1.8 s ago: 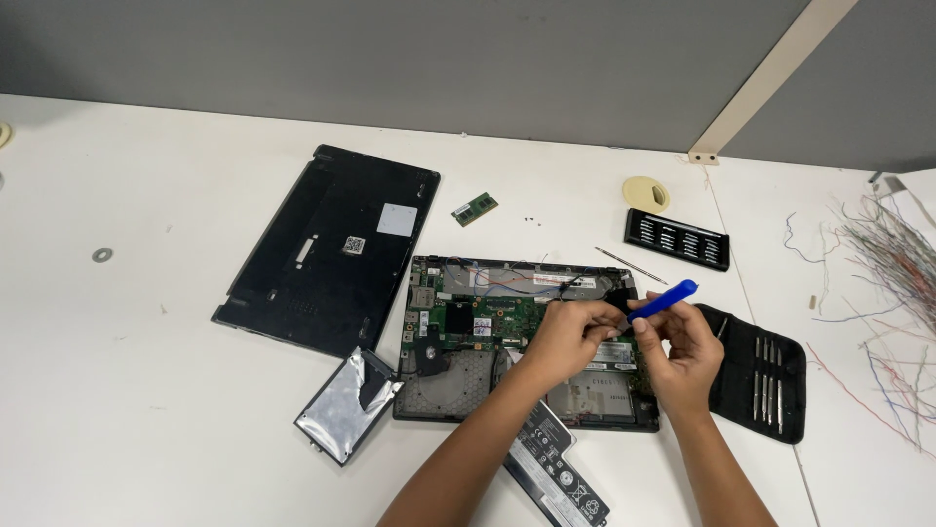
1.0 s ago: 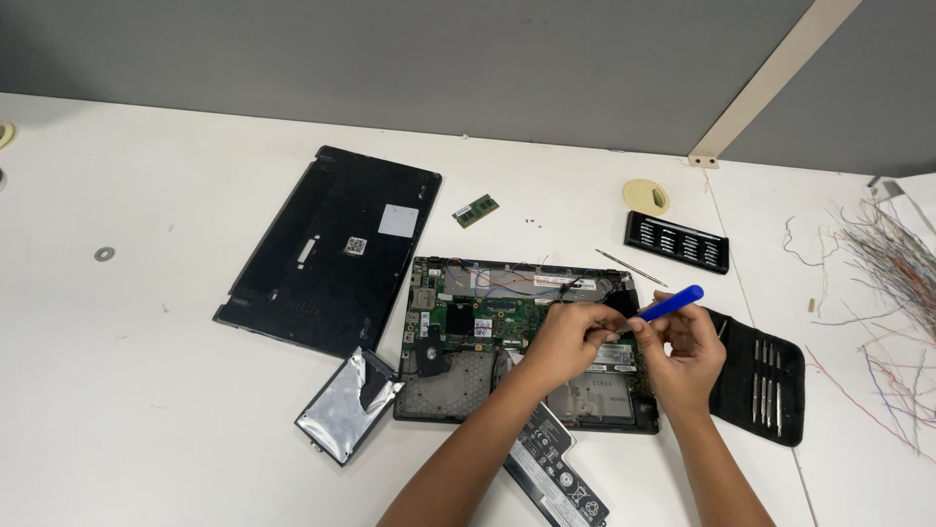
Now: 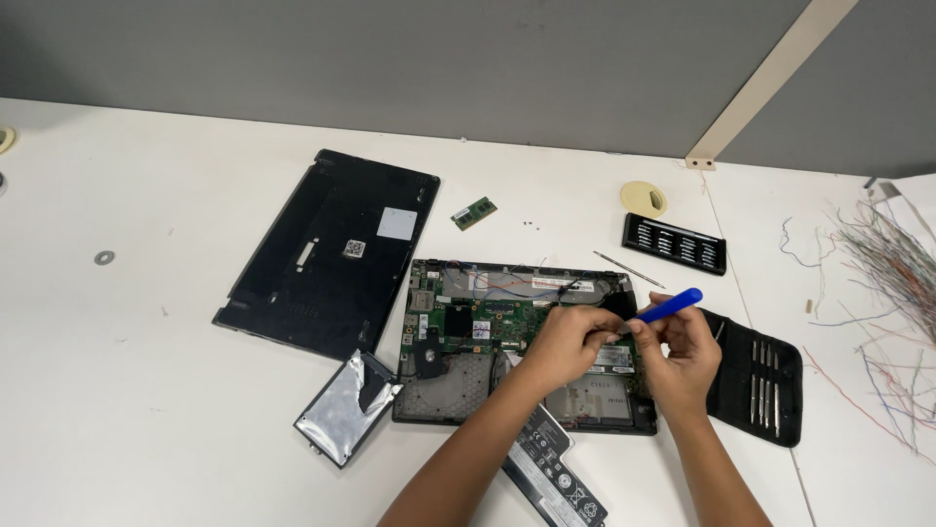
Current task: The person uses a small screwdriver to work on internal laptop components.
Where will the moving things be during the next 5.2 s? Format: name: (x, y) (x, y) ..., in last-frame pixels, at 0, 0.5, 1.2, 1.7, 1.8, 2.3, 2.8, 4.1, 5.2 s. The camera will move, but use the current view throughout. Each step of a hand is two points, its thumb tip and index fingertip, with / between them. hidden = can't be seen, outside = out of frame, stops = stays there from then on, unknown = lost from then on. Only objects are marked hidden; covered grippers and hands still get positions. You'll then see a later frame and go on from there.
small blue-handled screwdriver: (649, 315) (637, 314) (632, 304) (642, 305) stops
left hand: (611, 335)/(622, 324) (620, 332)/(629, 313) (626, 333)/(619, 315) (635, 321)/(639, 301) (635, 318)/(640, 306) (632, 332)/(639, 316) (631, 335)/(636, 314) (627, 333)/(645, 307) (628, 332)/(646, 316)
right hand: (634, 321)/(653, 297) (634, 325)/(650, 295) (628, 297)/(642, 282) (647, 284)/(662, 284) (648, 281)/(659, 279) (653, 306)/(644, 289) (642, 297)/(655, 285) (661, 302)/(655, 286) (663, 307)/(659, 288)

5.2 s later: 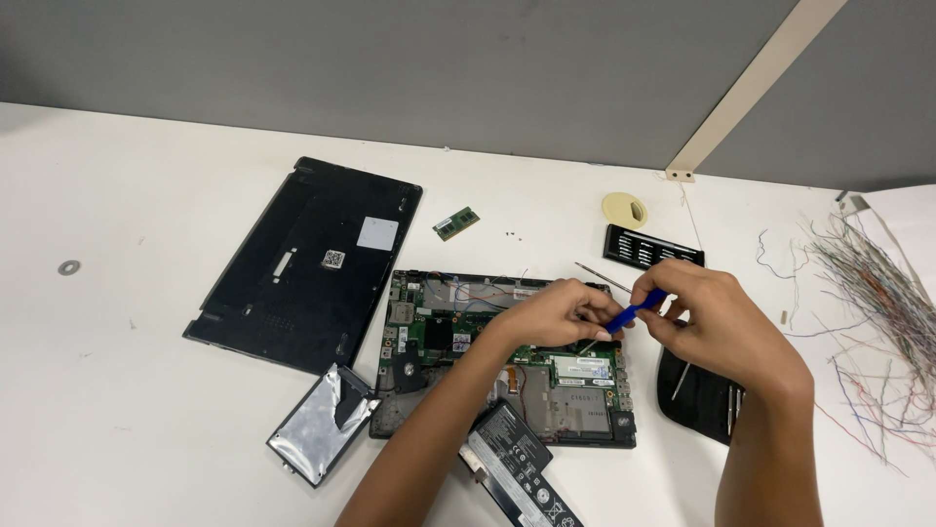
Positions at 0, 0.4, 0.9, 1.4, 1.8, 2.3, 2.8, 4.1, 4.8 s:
left hand: (609, 341)/(628, 325) (609, 345)/(625, 326) (612, 343)/(623, 327) (616, 354)/(616, 336) (615, 357)/(611, 332) (611, 348)/(611, 324) (613, 343)/(622, 321) (598, 321)/(616, 310) (595, 317)/(616, 312)
right hand: (644, 318)/(640, 299) (634, 320)/(636, 305) (639, 323)/(638, 307) (632, 328)/(633, 308) (620, 318)/(637, 309) (619, 321)/(631, 301) (622, 314)/(631, 298) (627, 308)/(626, 290) (631, 303)/(629, 284)

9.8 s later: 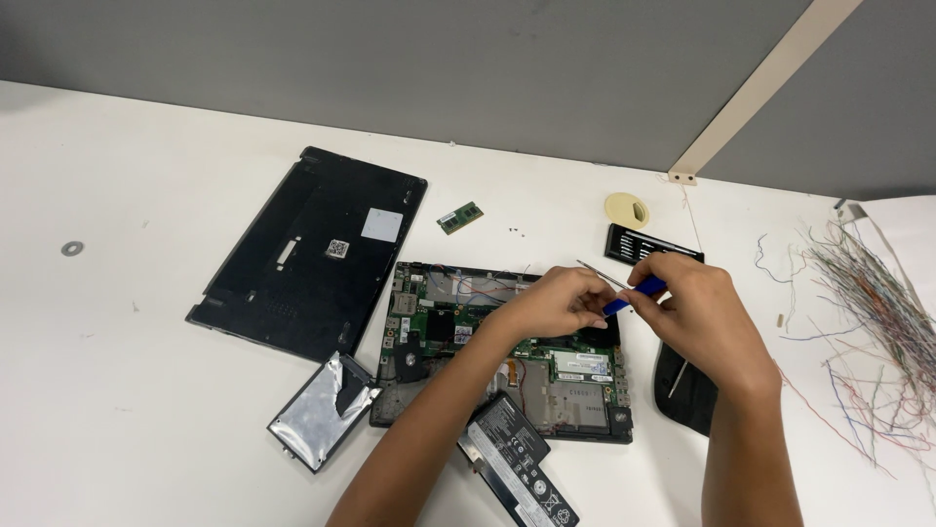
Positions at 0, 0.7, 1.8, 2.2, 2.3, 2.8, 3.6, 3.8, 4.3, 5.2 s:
right hand: (626, 295)/(637, 284) (631, 303)/(627, 282) (623, 301)/(639, 294) (623, 309)/(627, 288) (623, 302)/(638, 291) (623, 300)/(639, 291) (631, 306)/(633, 293) (626, 302)/(640, 291) (620, 302)/(635, 293) (623, 313)/(627, 301)

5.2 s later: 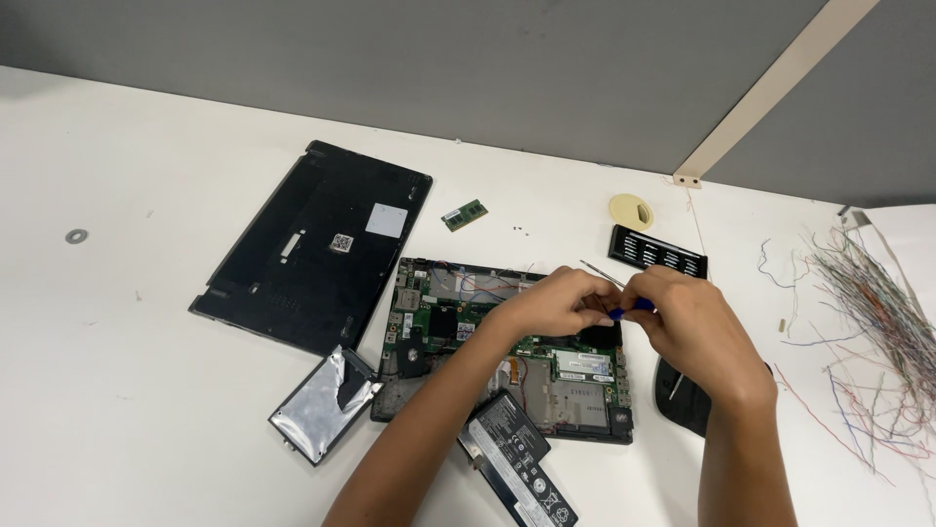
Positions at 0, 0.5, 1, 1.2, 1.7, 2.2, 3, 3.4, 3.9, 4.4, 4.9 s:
small blue-handled screwdriver: (623, 310) (622, 307) (622, 304) (624, 305) (627, 305) (627, 305) (629, 302) (625, 301) (630, 299) (621, 279) (657, 297)
left hand: (607, 324)/(616, 309) (607, 326)/(610, 306) (608, 328)/(610, 307) (610, 328)/(618, 306) (610, 324)/(621, 308) (610, 326)/(614, 309) (609, 328)/(611, 309) (604, 335)/(610, 316) (601, 327)/(607, 307) (606, 315)/(599, 298) (607, 321)/(616, 308)
right hand: (626, 313)/(630, 301) (621, 304)/(637, 293) (621, 296)/(641, 284) (633, 302)/(639, 292) (638, 304)/(643, 291) (632, 302)/(648, 291) (620, 305)/(633, 274) (630, 303)/(635, 289) (618, 305)/(630, 289) (596, 297)/(601, 284) (631, 303)/(634, 295)

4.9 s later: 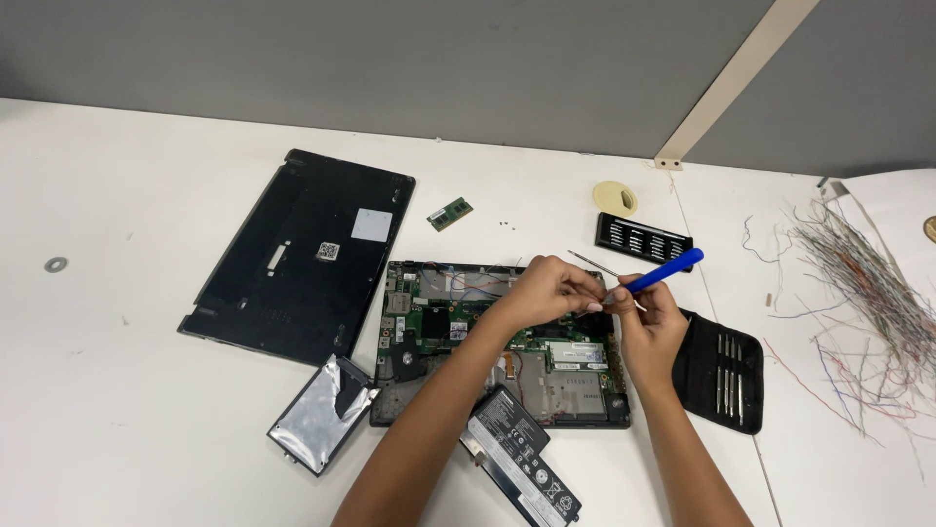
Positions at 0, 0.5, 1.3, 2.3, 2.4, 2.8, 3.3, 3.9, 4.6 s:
small blue-handled screwdriver: (641, 283) (632, 290) (623, 294) stops
left hand: (594, 308)/(602, 296) (587, 306)/(594, 296) (583, 306)/(592, 296) (612, 291)/(631, 265) (611, 289)/(626, 267) (626, 299)/(631, 277) (628, 302)/(631, 280) (614, 289)/(626, 271) (620, 293)/(641, 267)
right hand: (616, 290)/(619, 281) (611, 295)/(616, 290) (600, 298)/(609, 291) (598, 306)/(588, 301) (598, 307)/(592, 297) (597, 303)/(607, 296) (598, 303)/(606, 294) (603, 305)/(604, 295) (601, 305)/(610, 290)

